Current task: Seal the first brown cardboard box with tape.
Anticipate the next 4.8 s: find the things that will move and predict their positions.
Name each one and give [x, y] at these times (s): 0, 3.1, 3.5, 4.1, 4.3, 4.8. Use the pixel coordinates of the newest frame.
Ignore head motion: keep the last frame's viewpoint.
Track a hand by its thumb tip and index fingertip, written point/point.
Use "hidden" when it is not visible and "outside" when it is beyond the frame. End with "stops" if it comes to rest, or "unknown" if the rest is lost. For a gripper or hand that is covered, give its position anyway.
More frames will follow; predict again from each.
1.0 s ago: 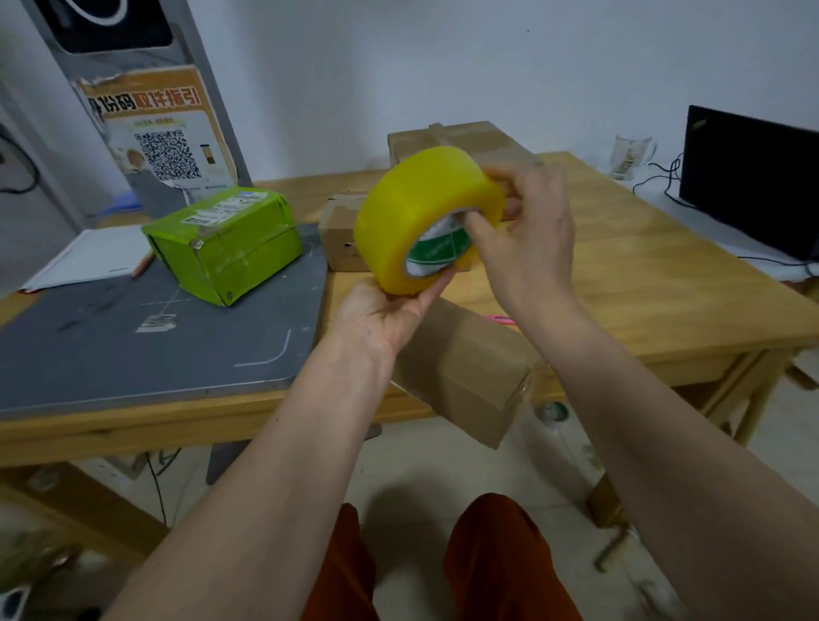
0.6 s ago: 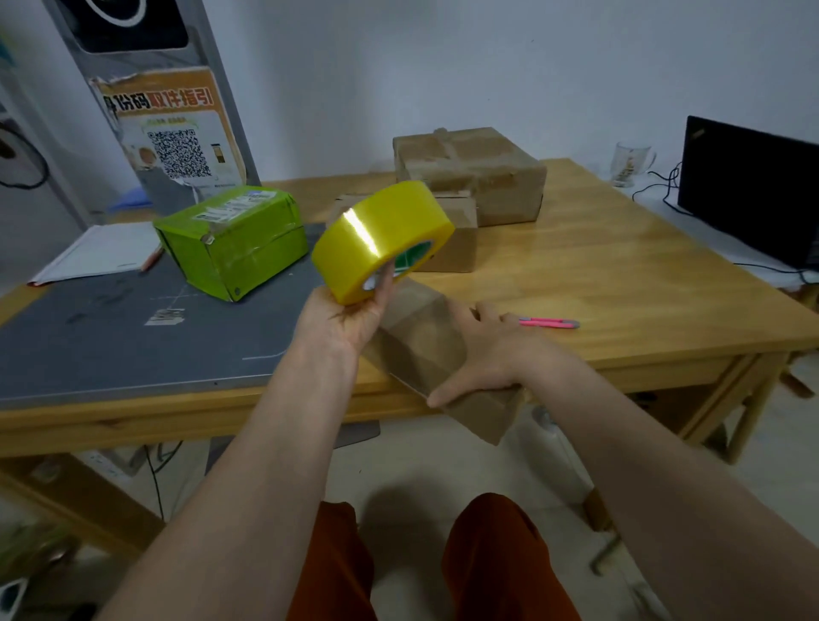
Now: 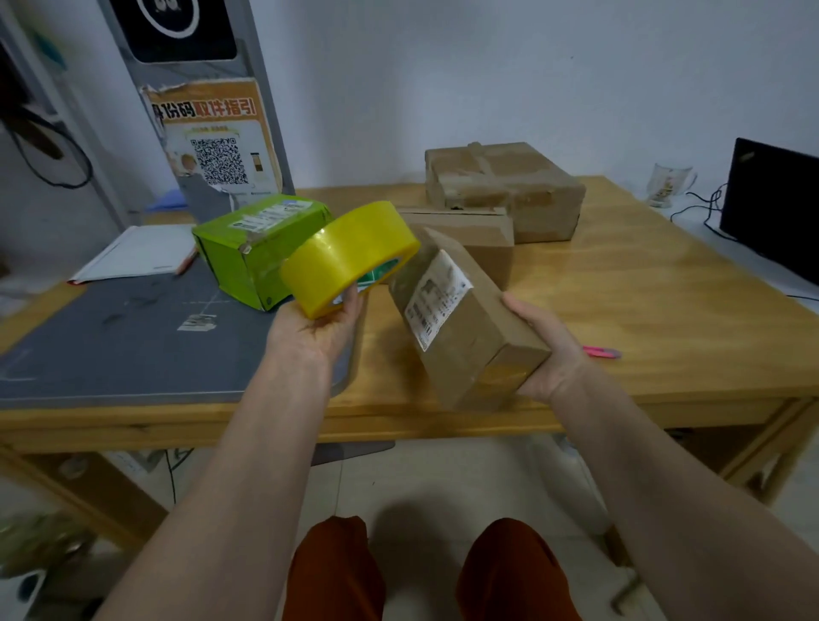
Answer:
yellow tape roll: [349, 257] hidden hidden [350, 267] [361, 252] [410, 249]
long brown cardboard box with white shipping label: [465, 320] [444, 318] [437, 334] [438, 333] [439, 343] [444, 339]
right hand: [491, 300]/[464, 312] [487, 326]/[472, 307] [486, 300]/[483, 301] [491, 310]/[481, 297] [484, 303]/[469, 289] [480, 274]/[469, 269]

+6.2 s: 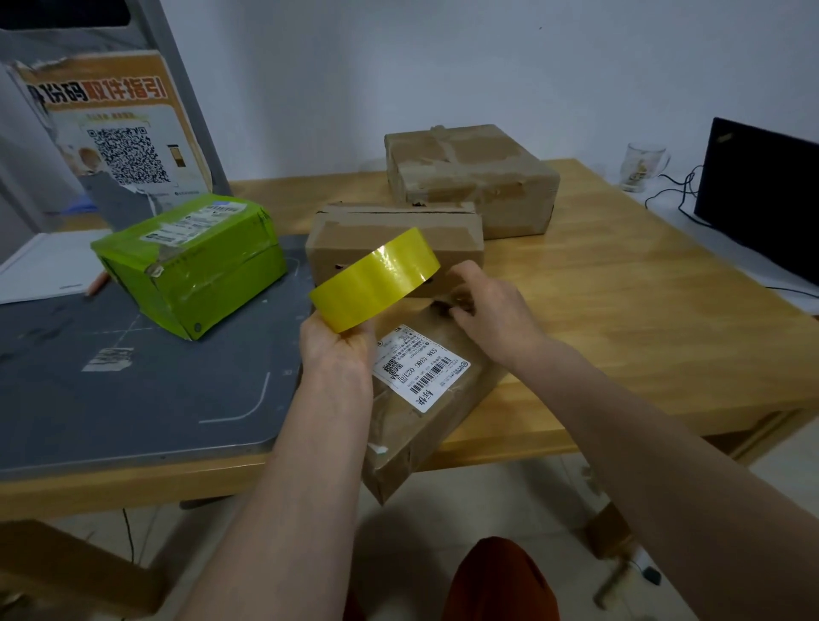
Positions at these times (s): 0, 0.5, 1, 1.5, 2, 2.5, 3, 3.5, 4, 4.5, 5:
yellow tape roll: [375, 279] [374, 280] [378, 283] [365, 287] [344, 282] [350, 284] stops
left hand: [330, 287]/[337, 270] [330, 287]/[335, 274] [332, 289]/[336, 278] [320, 296]/[330, 280] [306, 310]/[312, 303] [313, 308]/[314, 304] [311, 307]/[313, 300] [314, 304]/[313, 302] [311, 301]/[315, 295] [316, 311]/[311, 314] [318, 310]/[317, 306]
right hand: [456, 305]/[450, 273] [439, 313]/[454, 312] [438, 305]/[441, 315] [416, 289]/[421, 312] [433, 293]/[436, 268] [421, 294]/[421, 292] [407, 298]/[409, 293] [438, 295]/[425, 285] [412, 297]/[413, 290] [424, 298]/[408, 296] [439, 315]/[435, 291]

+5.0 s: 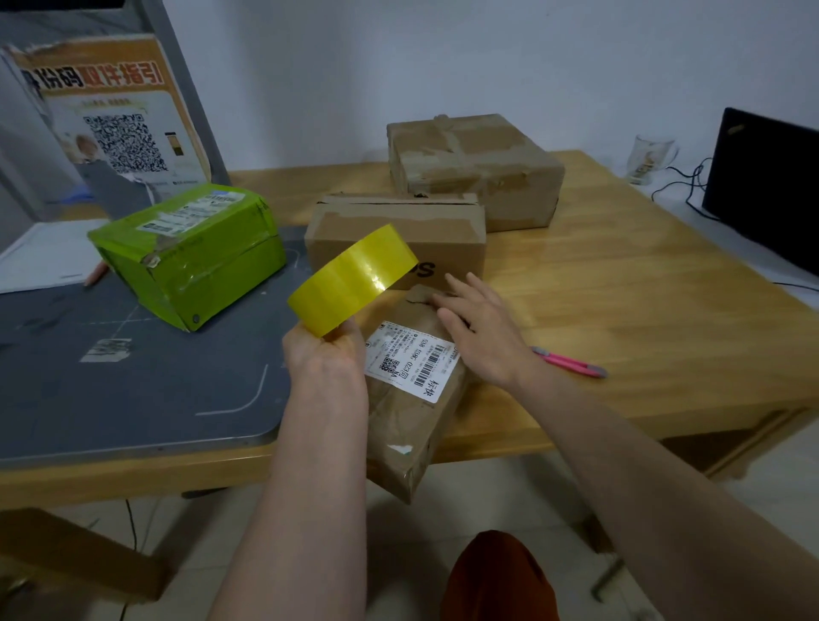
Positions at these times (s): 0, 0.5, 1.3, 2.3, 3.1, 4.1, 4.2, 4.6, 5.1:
yellow tape roll: [352, 279] [336, 294] [435, 192] [462, 238] [445, 248] [440, 252] [435, 252] [430, 251] [424, 251]
long brown cardboard box with white shipping label: [412, 388] [401, 388] [398, 385] [398, 385] [396, 387] [391, 400] [387, 399] [378, 398] [388, 396]
left hand: [317, 302]/[316, 297] [294, 321]/[306, 311] [378, 259]/[397, 252] [351, 278]/[357, 283] [365, 292]/[366, 303] [434, 333]/[404, 287] [434, 334]/[400, 286] [436, 352]/[396, 290] [448, 357]/[386, 288]
right hand: [440, 307]/[437, 284] [409, 303]/[399, 286] [428, 218]/[436, 199] [488, 238]/[502, 219] [457, 260]/[487, 226] [451, 275]/[470, 264] [447, 275]/[465, 269] [444, 274]/[462, 266] [437, 271]/[457, 258]

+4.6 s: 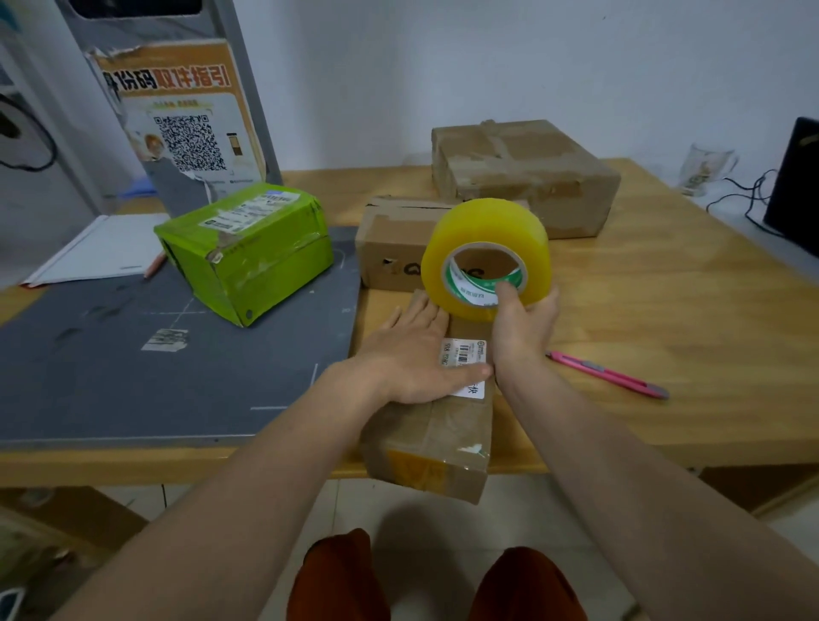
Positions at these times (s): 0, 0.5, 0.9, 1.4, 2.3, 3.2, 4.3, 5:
yellow tape roll: [486, 259] [479, 258] [484, 257] [528, 264] [536, 286] [497, 205] [499, 223] [482, 229]
long brown cardboard box with white shipping label: [430, 405] [438, 403] [440, 402] [439, 398] [430, 385] [473, 375] [454, 374] [436, 386]
left hand: [490, 361]/[446, 295] [501, 367]/[436, 294] [505, 363]/[436, 291] [497, 356]/[435, 288] [476, 334]/[421, 293] [478, 307]/[455, 305] [487, 334]/[451, 281] [481, 338]/[417, 263]
right hand: [499, 282]/[520, 275] [491, 279]/[513, 267] [492, 280]/[514, 268] [537, 271]/[551, 269] [520, 318]/[535, 305] [487, 244]/[498, 251] [478, 254]/[492, 263] [477, 250]/[488, 274]

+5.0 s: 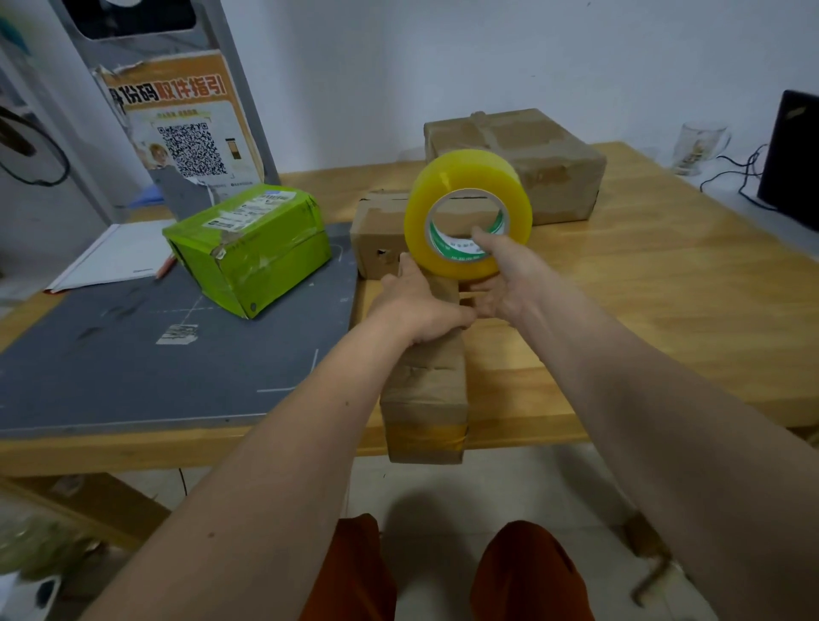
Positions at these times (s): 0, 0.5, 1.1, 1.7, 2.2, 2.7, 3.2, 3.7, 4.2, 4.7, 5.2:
yellow tape roll: [467, 215] [485, 196] [445, 223] [411, 238] [474, 239] [470, 240] [516, 258] [519, 277] [514, 272] [509, 271] [503, 265]
long brown cardboard box with white shipping label: [426, 362] [415, 348] [432, 363] [437, 373] [434, 366] [435, 366] [425, 363] [426, 361] [450, 372] [464, 375] [450, 379]
left hand: [468, 317]/[407, 251] [457, 301]/[400, 238] [436, 287]/[389, 278] [429, 308]/[368, 300] [434, 305]/[394, 317] [452, 302]/[396, 303] [442, 299]/[397, 305] [428, 292]/[402, 303] [404, 298]/[363, 249] [479, 298]/[454, 268] [472, 308]/[416, 272]
right hand: [462, 235]/[476, 259] [479, 214]/[489, 248] [453, 215]/[462, 229] [428, 233]/[430, 244] [479, 235]/[501, 251] [476, 240]/[494, 242] [525, 257]/[538, 253] [533, 275]/[540, 260] [529, 267]/[538, 252] [532, 272]/[548, 263] [523, 262]/[532, 252]

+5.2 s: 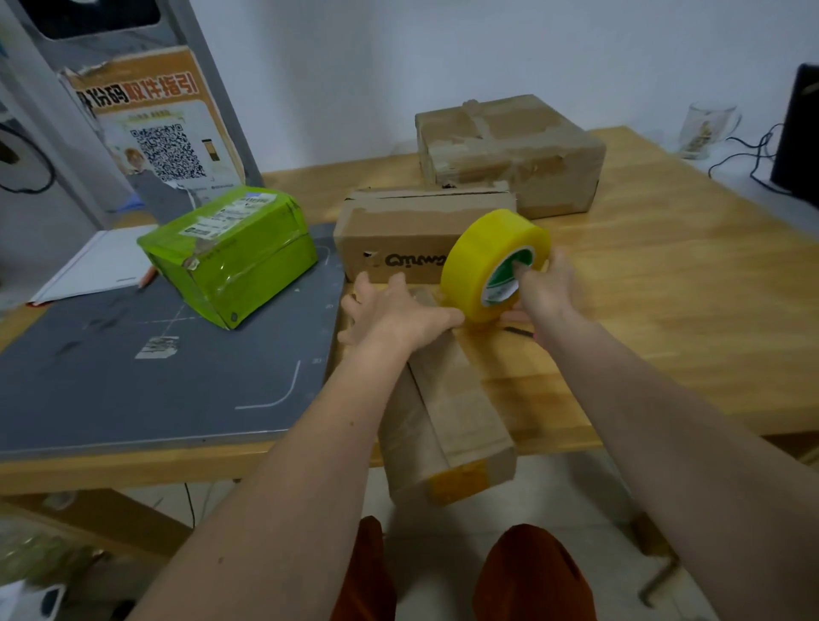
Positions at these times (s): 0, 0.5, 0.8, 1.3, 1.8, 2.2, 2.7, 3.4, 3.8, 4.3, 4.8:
yellow tape roll: [495, 265] [480, 274] [465, 225] [425, 220] [468, 223] [470, 225] [483, 256] [488, 275] [481, 280] [475, 277] [452, 270]
long brown cardboard box with white shipping label: [439, 391] [406, 394] [428, 382] [434, 391] [409, 378] [400, 383] [392, 372] [422, 371] [448, 388] [447, 391] [464, 384]
pink utility knife: [521, 332] [521, 332] [521, 332] [521, 332] [521, 332] [521, 332] [521, 332] [521, 332] [521, 332] [521, 332] [567, 361]
left hand: [461, 314]/[402, 276] [418, 301]/[387, 277] [407, 294]/[379, 268] [466, 317]/[346, 270] [449, 326]/[387, 278] [417, 309]/[380, 247] [407, 305]/[382, 252] [436, 293]/[407, 238] [441, 299]/[397, 270] [462, 307]/[426, 288] [462, 281]/[425, 294]
right hand: [516, 262]/[525, 251] [491, 290]/[511, 284] [432, 254]/[434, 261] [440, 227]/[452, 226] [467, 235]/[481, 236] [484, 227]/[501, 226] [486, 258]/[500, 256] [493, 282]/[508, 285] [503, 279]/[509, 272] [510, 295]/[527, 275] [526, 349]/[527, 353]

